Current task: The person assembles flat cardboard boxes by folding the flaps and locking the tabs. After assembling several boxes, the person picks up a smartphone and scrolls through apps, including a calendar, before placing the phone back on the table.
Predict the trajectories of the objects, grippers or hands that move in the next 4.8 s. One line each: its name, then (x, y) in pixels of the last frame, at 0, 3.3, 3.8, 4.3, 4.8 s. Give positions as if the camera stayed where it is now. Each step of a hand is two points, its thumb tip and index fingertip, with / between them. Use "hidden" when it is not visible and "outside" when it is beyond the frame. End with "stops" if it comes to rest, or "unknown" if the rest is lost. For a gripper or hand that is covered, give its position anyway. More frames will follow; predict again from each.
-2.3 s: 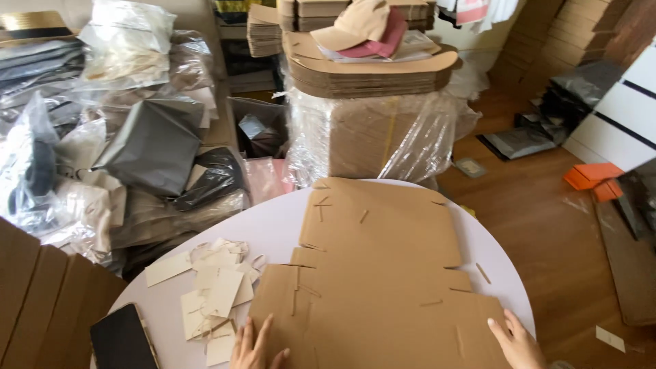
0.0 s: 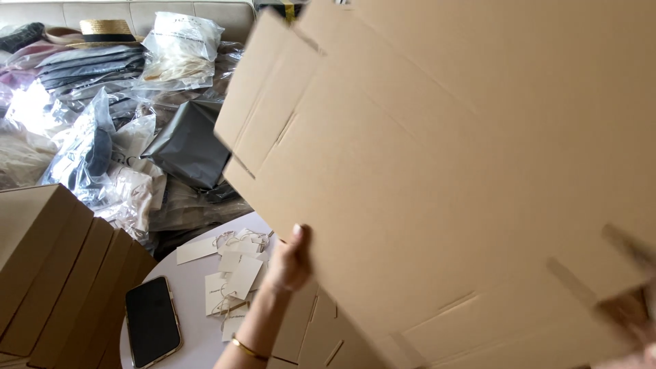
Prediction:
brown cardboard mailer box: (451, 174) (388, 280) (390, 283) (400, 275) (433, 222)
left hand: (303, 219)/(302, 203) (346, 205)/(340, 190) (348, 219)/(350, 184) (313, 305)/(320, 280) (347, 265)/(346, 237)

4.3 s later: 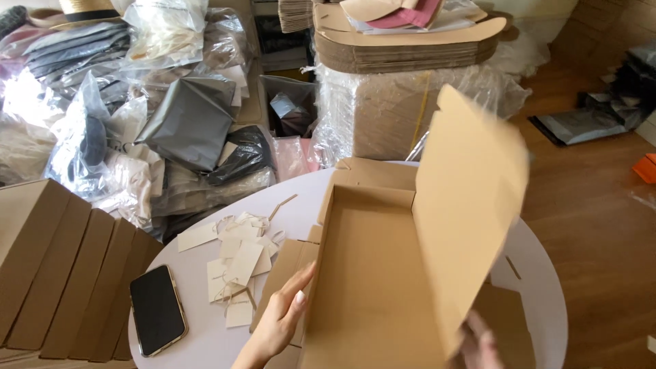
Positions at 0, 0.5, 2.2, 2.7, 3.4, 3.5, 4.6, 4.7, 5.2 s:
brown cardboard mailer box: (405, 256) (444, 205) (414, 265) (544, 236) (448, 213) (413, 234) (395, 275) (395, 287) (391, 305)
left hand: (306, 296)/(316, 267) (335, 257)/(334, 226) (320, 331)/(300, 288) (354, 340)/(365, 351) (274, 283)/(250, 257) (268, 244)/(256, 216) (327, 235)/(309, 205) (325, 248)/(314, 217) (319, 328)/(328, 276)
right hand: (501, 337)/(473, 300) (492, 303)/(490, 243) (436, 329)/(446, 317) (400, 274)/(404, 263) (452, 282)/(461, 266) (466, 272)/(476, 277) (477, 280)/(484, 285) (476, 287)/(488, 289) (457, 347)/(453, 301)

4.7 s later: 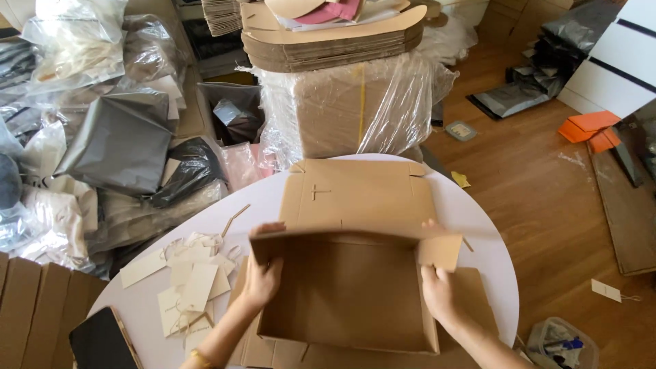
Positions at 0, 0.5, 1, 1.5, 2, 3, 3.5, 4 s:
brown cardboard mailer box: (351, 282) (349, 301) (344, 300) (361, 204) (354, 189) (138, 201) outside outside
left hand: (277, 256)/(262, 225) (280, 339)/(284, 284) outside/(274, 336) (271, 186)/(260, 185) (282, 160)/(269, 167) (26, 332)/outside outside outside/(18, 352)
right hand: (427, 266)/(437, 266) (418, 327)/(410, 283) unknown

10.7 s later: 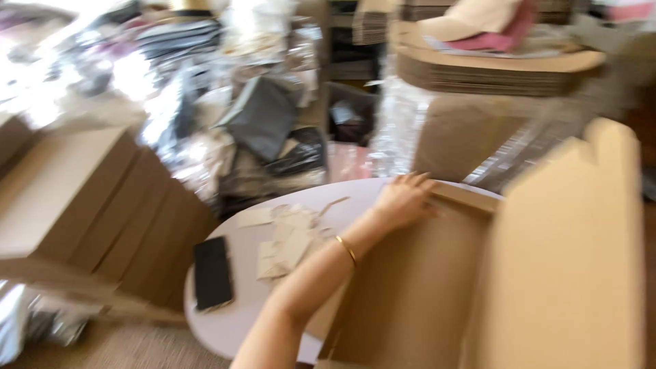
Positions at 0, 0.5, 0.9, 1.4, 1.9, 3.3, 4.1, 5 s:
brown cardboard mailer box: (482, 277) (481, 281) (480, 285) (479, 292) stops
black smartphone with gold rim: (213, 273) (207, 264) (220, 251) (391, 271) (400, 275) (409, 278) stops
left hand: (429, 208)/(431, 185) (234, 279)/(198, 256) (232, 277)/(209, 251) (373, 292)/(347, 242) (364, 257)/(378, 255) (392, 284)/(389, 254) (411, 287)/(383, 260) (397, 295)/(399, 261)

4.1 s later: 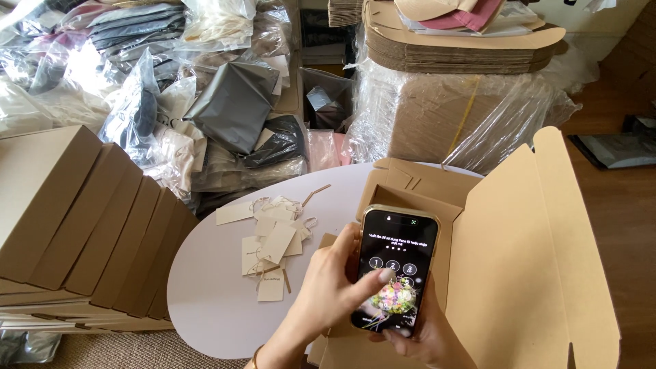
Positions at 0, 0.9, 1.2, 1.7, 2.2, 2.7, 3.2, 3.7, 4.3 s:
left hand: (397, 275)/(367, 249) (384, 285)/(383, 250) (403, 287)/(373, 241) (364, 237)/(349, 262) (395, 259)/(353, 256) (395, 259)/(354, 255) (367, 227)/(339, 255) (352, 238)/(365, 261) (363, 265)/(377, 277)
right hand: (384, 331)/(403, 264) (385, 335)/(406, 262) (382, 330)/(403, 259) (414, 305)/(408, 254) (398, 312)/(402, 257) (399, 311)/(399, 256) (400, 315)/(405, 257) (418, 310)/(412, 254) (399, 301)/(406, 254)

